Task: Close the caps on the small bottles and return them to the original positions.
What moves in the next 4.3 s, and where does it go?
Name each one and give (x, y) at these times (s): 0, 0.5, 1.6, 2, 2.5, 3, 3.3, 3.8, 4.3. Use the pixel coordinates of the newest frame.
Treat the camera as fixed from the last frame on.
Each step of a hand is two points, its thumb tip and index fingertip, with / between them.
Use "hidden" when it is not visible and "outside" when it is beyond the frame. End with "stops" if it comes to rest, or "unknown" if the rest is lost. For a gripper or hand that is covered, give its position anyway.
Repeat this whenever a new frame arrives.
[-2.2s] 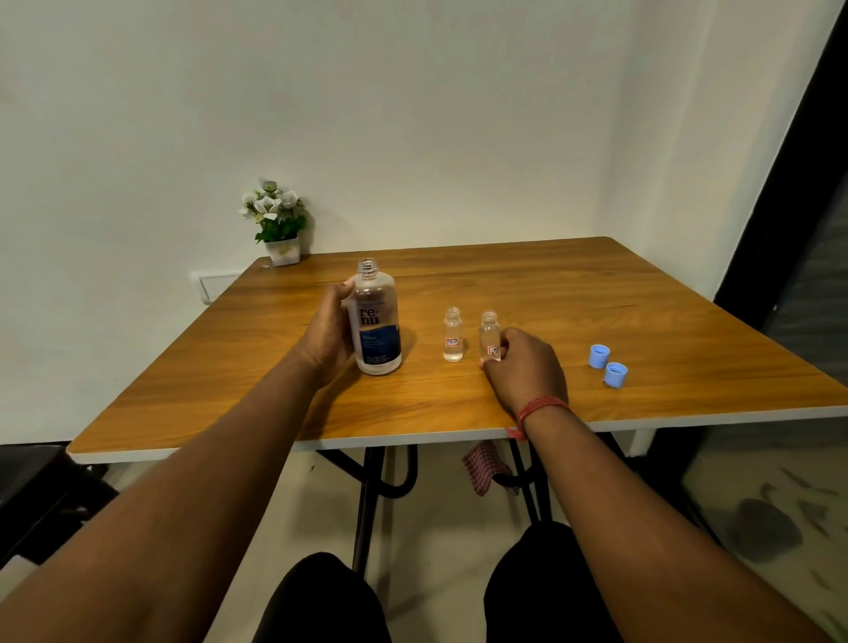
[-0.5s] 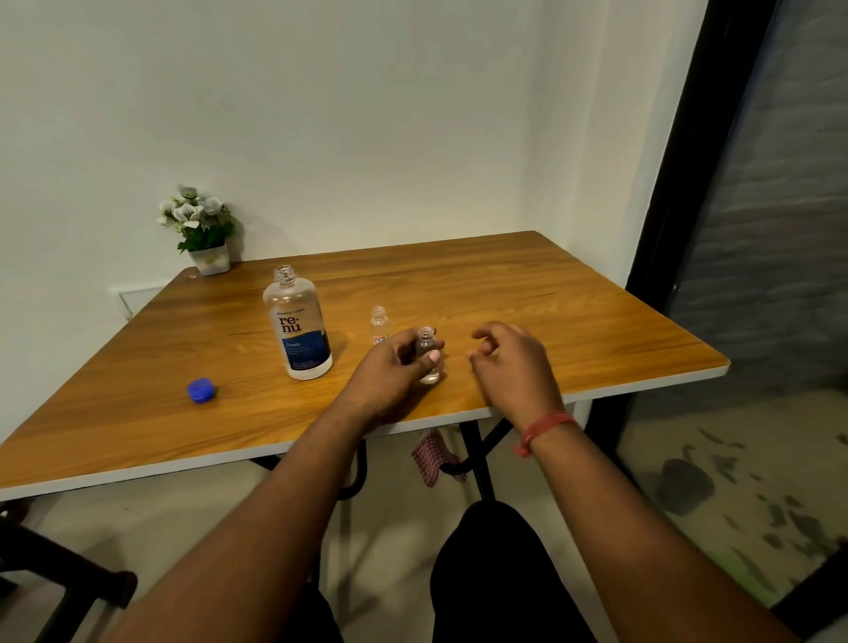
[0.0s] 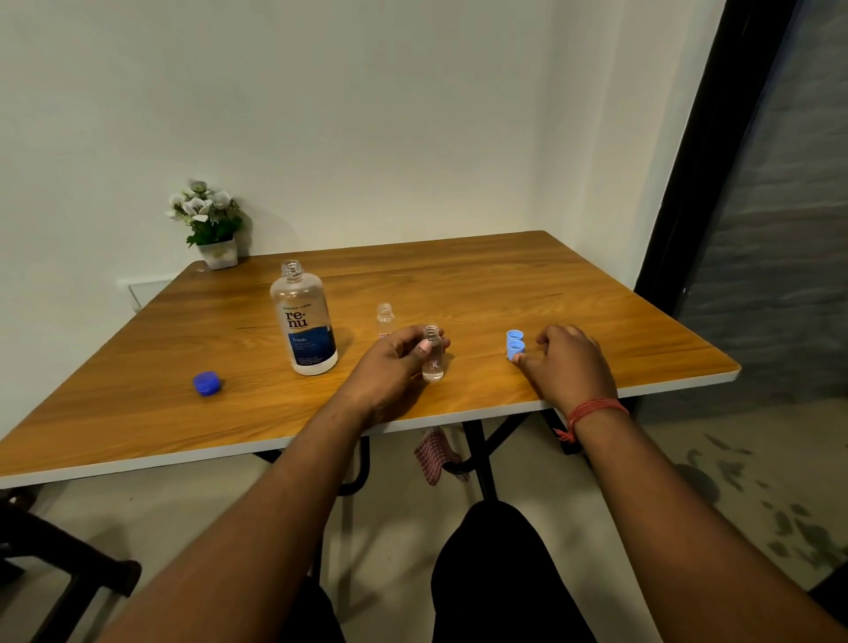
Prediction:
small light blue cap: (517, 350) (516, 346) (431, 328) stops
right hand: (514, 353)/(537, 340) (506, 342)/(521, 341) (436, 325)/(416, 318) (435, 324)/(419, 317) (449, 317)/(415, 317) (445, 321)/(413, 316) (439, 321)/(417, 317) (430, 328)/(423, 319) (431, 321)/(419, 311)

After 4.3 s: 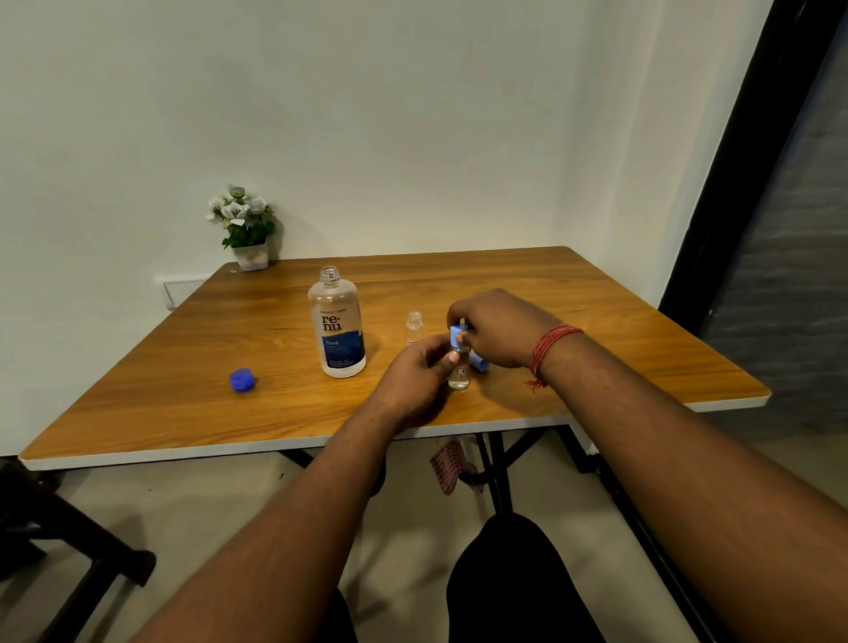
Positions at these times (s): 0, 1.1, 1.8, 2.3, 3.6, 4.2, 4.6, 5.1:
small clear bottle: (458, 367) (455, 345) stops
small clear bottle: (415, 329) (416, 337) (422, 347) (425, 362) stops
small light blue cap: (458, 337) (459, 313) stops
small light blue cap: (478, 361) (478, 361) (481, 353) (441, 325) (416, 344) (417, 345) (419, 338) (421, 339)
left hand: (455, 353)/(466, 338) (406, 326)/(400, 309) (420, 333)/(420, 325) (424, 356)/(427, 346) stops
right hand: (461, 331)/(448, 321) (464, 322)/(460, 284) (482, 364)/(476, 351) (447, 335)/(436, 316) (409, 326)/(436, 326) (416, 328)/(441, 327) (432, 326)/(421, 326) (436, 327)/(413, 327)

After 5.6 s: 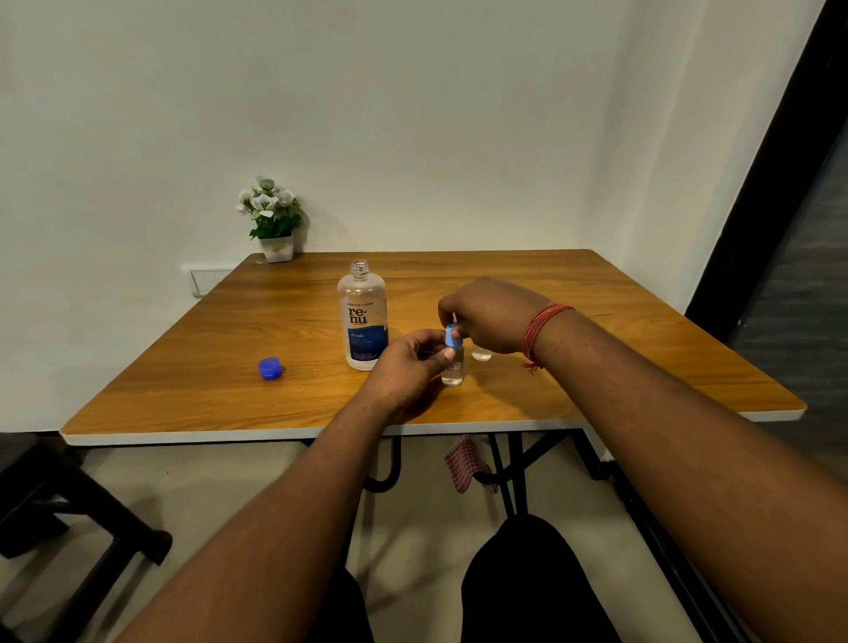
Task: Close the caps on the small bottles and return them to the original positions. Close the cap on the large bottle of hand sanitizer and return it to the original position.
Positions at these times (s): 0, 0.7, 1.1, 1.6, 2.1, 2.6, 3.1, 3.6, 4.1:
small clear bottle: (453, 363) (449, 344) stops
small light blue cap: (453, 335) (450, 317) stops
dark blue cap: (270, 367) (270, 367) (270, 367) (270, 367) (270, 367) (265, 363) (331, 312) (406, 253) (363, 256)
left hand: (450, 353)/(457, 336) (447, 331)/(444, 311) (447, 328)/(444, 310) (440, 333)/(431, 308) (343, 363)/(350, 354) (211, 337)/(220, 340) (274, 329)/(281, 325) (379, 339)/(346, 297) (382, 355)/(359, 305)
right hand: (454, 326)/(447, 323) (510, 319)/(505, 316) (530, 338)/(527, 334) (528, 339)/(527, 335) (458, 370)/(457, 373) (256, 368)/(270, 345) (311, 371)/(308, 369) (394, 270)/(401, 248) (365, 256)/(350, 248)

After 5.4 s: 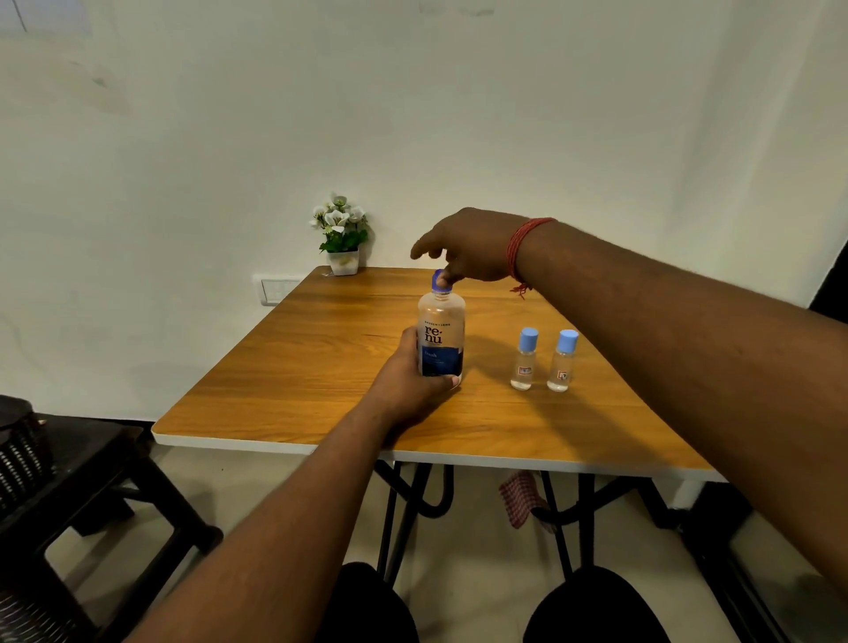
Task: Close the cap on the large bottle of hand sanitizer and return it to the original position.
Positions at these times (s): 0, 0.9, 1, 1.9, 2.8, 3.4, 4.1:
large clear bottle with blue label: (441, 334) (442, 333) (442, 333) (440, 334) (441, 334) (439, 335) (406, 272)
dark blue cap: (441, 280) (441, 280) (442, 280) (440, 280) (441, 281) (440, 279) (405, 234)
left hand: (454, 379)/(432, 327) (456, 379)/(434, 327) (456, 379)/(433, 326) (456, 379)/(433, 327) (461, 380)/(436, 325) (427, 366)/(417, 321) (400, 293)/(391, 267)
right hand: (436, 281)/(413, 254) (449, 273)/(433, 271) (445, 274)/(436, 269) (435, 284)/(442, 275) (444, 260)/(464, 251) (442, 366)/(455, 334) (409, 292)/(417, 276)

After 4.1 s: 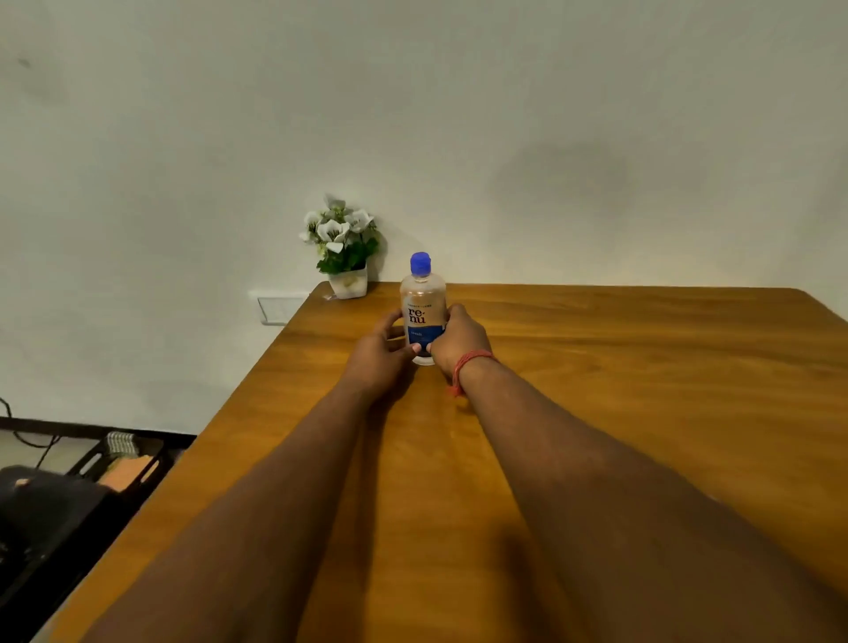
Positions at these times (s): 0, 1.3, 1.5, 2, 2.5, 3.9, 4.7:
large clear bottle with blue label: (424, 314) (401, 255) stops
small clear bottle: (669, 531) (669, 531) (669, 531) (669, 531) (674, 535) (621, 287) (622, 280)
small clear bottle: (604, 524) (604, 524) (604, 524) (604, 524) (599, 531) (585, 289) (584, 281)
small light blue cap: (689, 504) (689, 504) (689, 504) (689, 504) (691, 503) (628, 262) (630, 256)
small light blue cap: (619, 495) (619, 495) (619, 495) (619, 495) (613, 503) (590, 265) (589, 257)
dark blue cap: (420, 264) (397, 215) stops
left hand: (416, 346)/(404, 305) (399, 294)/(381, 274) (414, 318)/(393, 299) (543, 504)/(533, 439) (598, 566)/(593, 511) (586, 295)/(572, 293) (581, 290)/(574, 283)
right hand: (428, 344)/(440, 316) (416, 282)/(431, 263) (450, 302)/(460, 285) (611, 404)/(582, 392) (687, 565)/(647, 496) (618, 292)/(624, 295) (626, 291)/(629, 286)

